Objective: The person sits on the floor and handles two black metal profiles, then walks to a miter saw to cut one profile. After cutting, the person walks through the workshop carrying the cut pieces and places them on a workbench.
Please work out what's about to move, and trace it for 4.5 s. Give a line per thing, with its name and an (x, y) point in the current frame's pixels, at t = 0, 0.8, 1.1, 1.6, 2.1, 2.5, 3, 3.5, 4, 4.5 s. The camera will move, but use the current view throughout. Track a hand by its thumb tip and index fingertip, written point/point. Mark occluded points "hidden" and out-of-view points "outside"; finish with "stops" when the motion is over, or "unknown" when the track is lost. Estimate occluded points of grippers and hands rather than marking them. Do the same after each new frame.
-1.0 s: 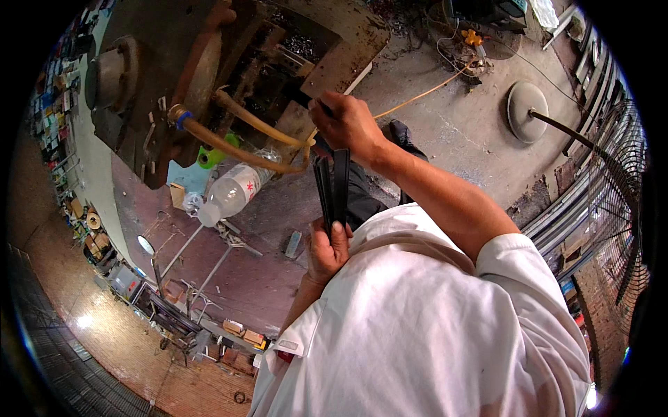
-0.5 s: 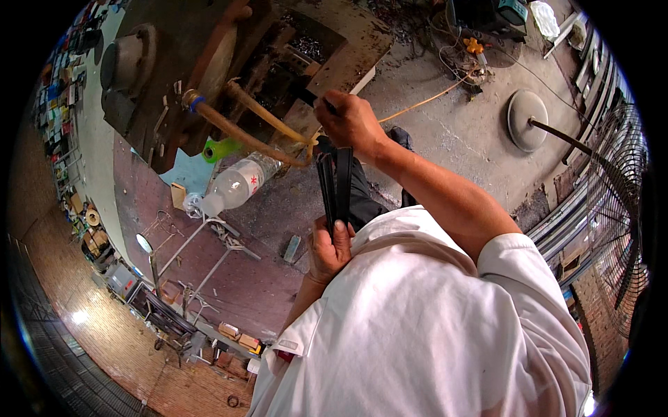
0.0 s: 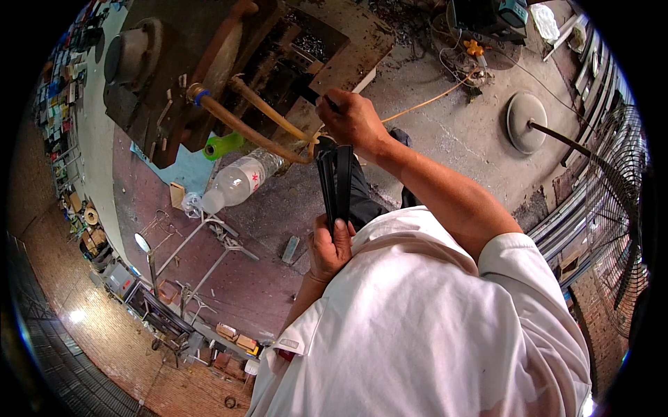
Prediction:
bundle of black metal profiles: (334, 192) (337, 191) (338, 192) (339, 192) (338, 191) (338, 192) (338, 190) (341, 188) (337, 174) (341, 169)
black metal profile: (318, 99) (318, 99) (320, 98) (319, 99) (318, 98) (320, 99) (319, 98) (338, 111) (364, 161) hidden
left hand: (343, 221)/(339, 221) (348, 221)/(347, 224) (351, 221)/(350, 225) (353, 222)/(354, 227) (353, 219)/(356, 226) (350, 221)/(354, 224) (353, 219)/(353, 222) (355, 216)/(355, 219) (354, 210)/(356, 202) (357, 203)/(360, 193)
right hand: (319, 102)/(333, 114) (319, 103)/(333, 115) (319, 102)/(328, 110) (317, 101)/(327, 107) (318, 101)/(328, 108) (319, 101)/(333, 109) (320, 102)/(331, 110) (353, 126)/(354, 137) (377, 177)/(379, 186) (369, 198)/(369, 187)

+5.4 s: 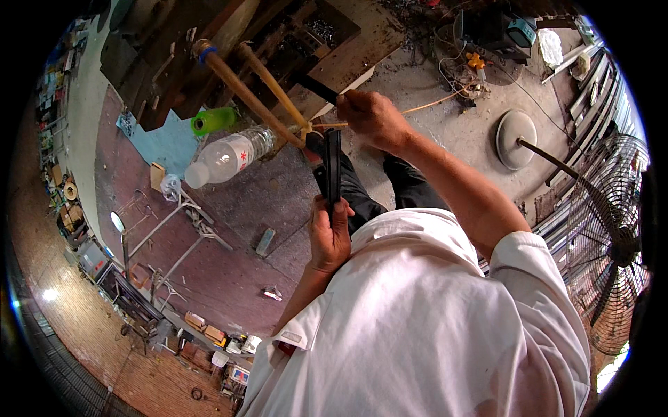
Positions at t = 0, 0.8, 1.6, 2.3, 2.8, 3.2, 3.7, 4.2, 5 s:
black metal profile: (328, 94) (335, 82) (328, 89) (322, 82) (322, 81) stops
right hand: (338, 98)/(347, 115) (347, 87)/(359, 101) (332, 91)/(340, 109) (321, 81)/(332, 98) stops

